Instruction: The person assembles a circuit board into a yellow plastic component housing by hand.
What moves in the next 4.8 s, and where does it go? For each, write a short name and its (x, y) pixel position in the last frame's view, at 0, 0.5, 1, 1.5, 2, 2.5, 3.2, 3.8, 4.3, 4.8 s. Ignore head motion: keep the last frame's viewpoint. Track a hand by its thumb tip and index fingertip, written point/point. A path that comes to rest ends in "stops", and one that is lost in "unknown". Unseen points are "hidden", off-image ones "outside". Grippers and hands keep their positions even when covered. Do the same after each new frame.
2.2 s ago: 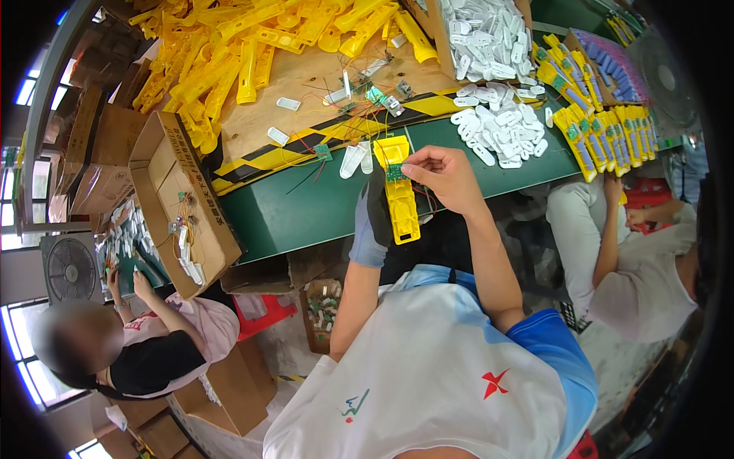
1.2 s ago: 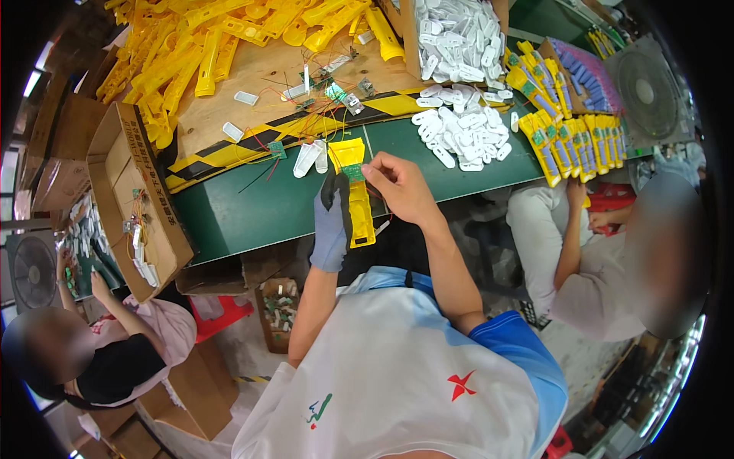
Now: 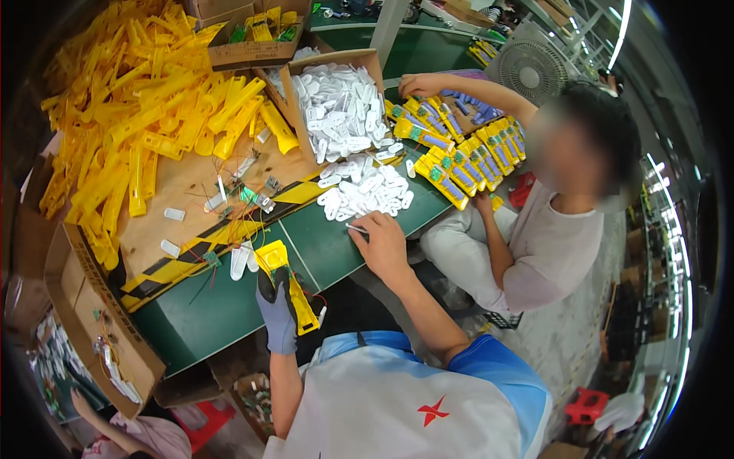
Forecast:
yellow plastic housing: (291, 289) (293, 280) (293, 283) (299, 282) (289, 280) (285, 284) (290, 279) (305, 275) stops
green circuit board with wires: (282, 273) (288, 264) (287, 268) (297, 270) (283, 264) (282, 270) (288, 265) hidden hidden hidden
small white plastic cover: (358, 228) (298, 255) (301, 268) (313, 269) (307, 260) (304, 260) (301, 260) (296, 264) stops
left hand: (284, 271)/(281, 263) (281, 263)/(275, 254) (278, 268)/(276, 255) (291, 270)/(285, 258) (286, 264)/(278, 251) (296, 269)/(279, 252) (299, 273)/(285, 248) (290, 270)/(281, 259) (285, 275)/(276, 262) (289, 274)/(281, 260)
right hand: (357, 228)/(361, 222) (301, 264)/(296, 247) (306, 269)/(298, 254) (317, 273)/(310, 263) (310, 265)/(301, 242) (309, 271)/(299, 248) (309, 272)/(298, 253) stops

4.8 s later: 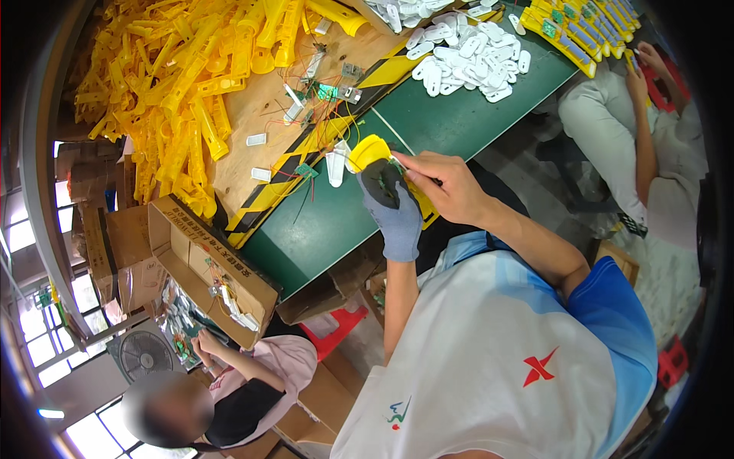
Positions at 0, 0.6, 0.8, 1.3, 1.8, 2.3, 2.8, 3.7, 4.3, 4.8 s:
yellow plastic housing: (404, 184) (403, 176) (386, 175) (380, 190) (497, 30) outside (516, 2) stops
green circuit board with wires: hidden (385, 171) (379, 172) (363, 178) (485, 15) outside stops
small white plastic cover: (397, 163) (398, 156) (388, 163) (371, 169) hidden hidden hidden hidden hidden hidden
left hand: (394, 174)/(381, 159) (395, 167)/(386, 155) (374, 166)/(341, 155) (355, 189)/(334, 158) (361, 185)/(366, 169) (379, 183)/(385, 170) (398, 169)/(406, 152) (370, 203)/(392, 149) (354, 212)/(362, 166) (337, 206)/(338, 167)
right hand: (412, 173)/(396, 154) (416, 167)/(395, 150) (406, 184)/(392, 140) (402, 196)/(391, 169) (502, 62)/(517, 39) (520, 17)/outside (403, 139)/(393, 136) (418, 119)/(414, 118) (404, 135)/(405, 135) (390, 167)/(389, 162)

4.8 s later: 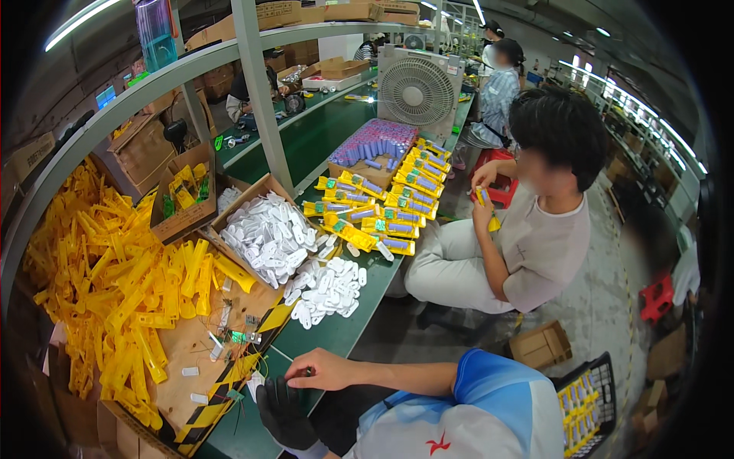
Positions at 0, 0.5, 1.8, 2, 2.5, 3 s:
right hand: (293, 381)/(292, 378) (295, 388)/(300, 388) (275, 389)/(259, 377) stops

